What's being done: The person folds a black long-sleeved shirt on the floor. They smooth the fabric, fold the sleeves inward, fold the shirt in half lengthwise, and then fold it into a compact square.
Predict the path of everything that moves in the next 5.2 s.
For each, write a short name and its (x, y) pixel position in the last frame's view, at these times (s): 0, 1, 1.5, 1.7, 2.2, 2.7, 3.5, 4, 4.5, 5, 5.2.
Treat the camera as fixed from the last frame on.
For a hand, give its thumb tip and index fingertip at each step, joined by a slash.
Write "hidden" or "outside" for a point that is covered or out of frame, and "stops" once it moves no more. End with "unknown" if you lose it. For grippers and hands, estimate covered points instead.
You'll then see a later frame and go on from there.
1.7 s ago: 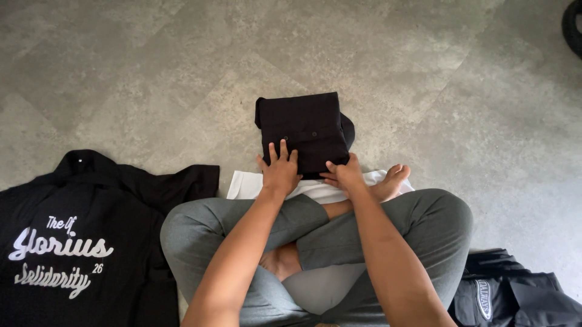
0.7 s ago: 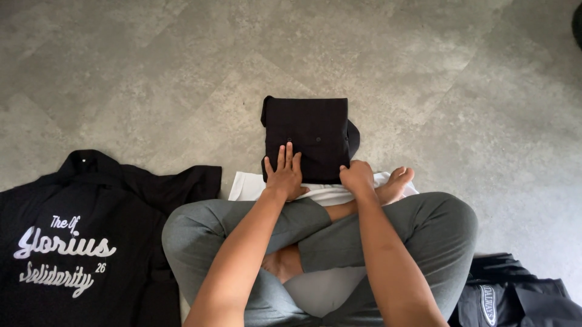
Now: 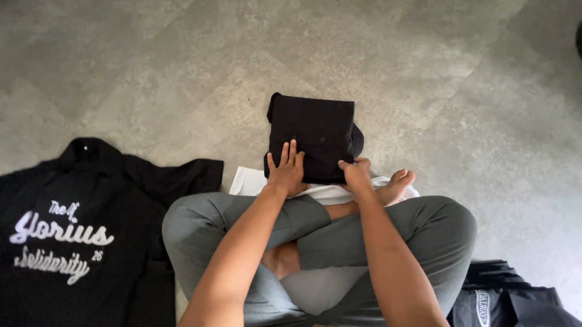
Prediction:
folded black collared shirt with chest logos: (312, 139) (313, 130) (313, 127) (317, 130) (333, 149) (322, 143) (315, 144) stops
left hand: (308, 186)/(302, 155) (318, 166)/(321, 147) (309, 155)/(313, 146) (303, 145)/(301, 139) (303, 140)/(308, 148) (286, 128)/(291, 144) (279, 147)/(268, 140) (272, 129)/(268, 129) (266, 126)/(266, 127) (268, 124)/(266, 127) (270, 129)/(264, 131)
right hand: (340, 160)/(356, 160) (338, 153)/(356, 148) (339, 147)/(349, 144) (375, 151)/(372, 151) (360, 162)/(368, 144) (358, 147)/(363, 132) (348, 156)/(355, 148) (359, 123)/(367, 118) (350, 113)/(362, 93) (348, 113)/(356, 100) (360, 121)/(366, 111)

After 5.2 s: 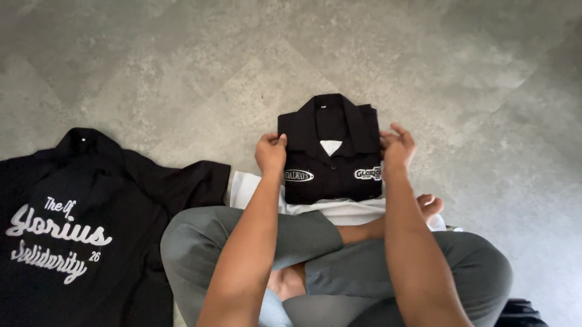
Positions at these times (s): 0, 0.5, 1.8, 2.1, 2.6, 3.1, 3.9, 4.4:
left hand: (283, 136)/(277, 137) (281, 147)/(279, 146) (281, 137)/(281, 134) (283, 141)/(283, 137) (284, 139)/(282, 133) (284, 139)/(282, 138) (297, 140)/(286, 134) (284, 140)/(278, 136)
right hand: (386, 135)/(393, 124) (375, 142)/(380, 138) (374, 134)/(377, 130) (372, 142)/(373, 145) (374, 140)/(375, 138) (369, 147)/(370, 149) (376, 146)/(377, 143) (374, 149)/(376, 150)

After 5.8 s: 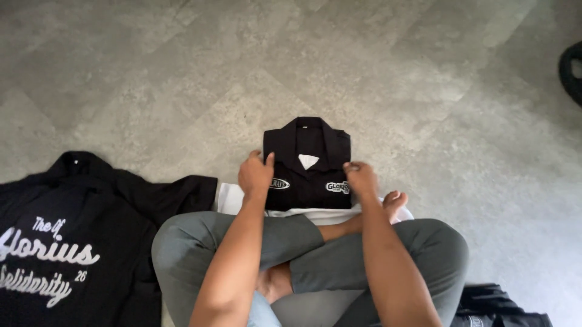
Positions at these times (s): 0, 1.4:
left hand: (272, 155)/(260, 154) (277, 166)/(270, 166)
right hand: (345, 164)/(350, 163) (335, 164)/(336, 159)

